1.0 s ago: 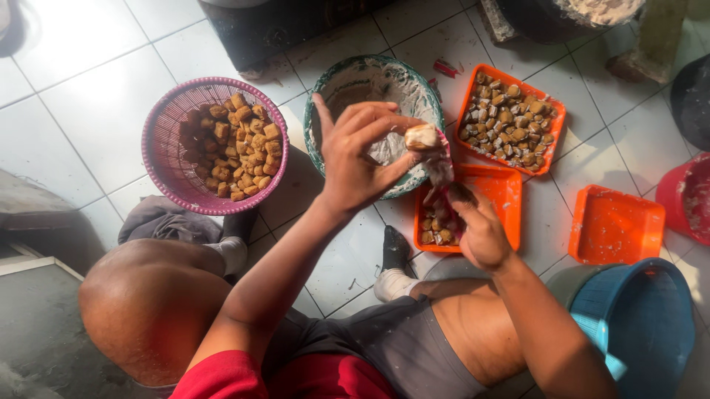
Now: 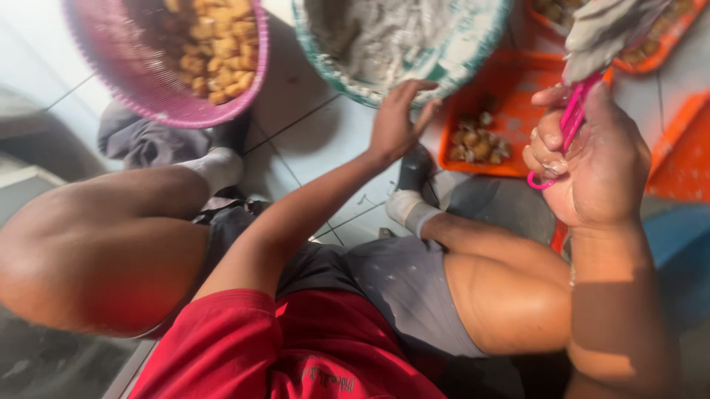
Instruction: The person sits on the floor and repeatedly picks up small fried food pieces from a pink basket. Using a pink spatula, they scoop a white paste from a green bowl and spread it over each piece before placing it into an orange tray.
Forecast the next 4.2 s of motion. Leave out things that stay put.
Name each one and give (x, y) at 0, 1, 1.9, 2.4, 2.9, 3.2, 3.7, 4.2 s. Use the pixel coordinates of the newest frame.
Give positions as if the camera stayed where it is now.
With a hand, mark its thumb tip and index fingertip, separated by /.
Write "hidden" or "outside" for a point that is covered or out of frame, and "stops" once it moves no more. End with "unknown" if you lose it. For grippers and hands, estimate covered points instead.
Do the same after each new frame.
pink spatula: (586, 75) (332, 35) (543, 8) (521, 26) (508, 31) (534, 30) (544, 20) (450, 52)
small fried food piece: hidden hidden (467, 64) (445, 90) outside (452, 24) outside (361, 37)
left hand: (430, 101)/(426, 84) (173, 61)/(148, 44) (458, 111)/(467, 31) (427, 74)/(450, 68) (437, 6)/outside (436, 98)/outside (412, 16)/outside (370, 48)/outside
right hand: (596, 90)/(544, 110) (352, 55)/(347, 56) (477, 77)/(480, 63) (485, 93)/(470, 79) (519, 78)/(481, 83) (537, 76)/(543, 67) (554, 66)/(576, 52) (483, 113)/(478, 95)

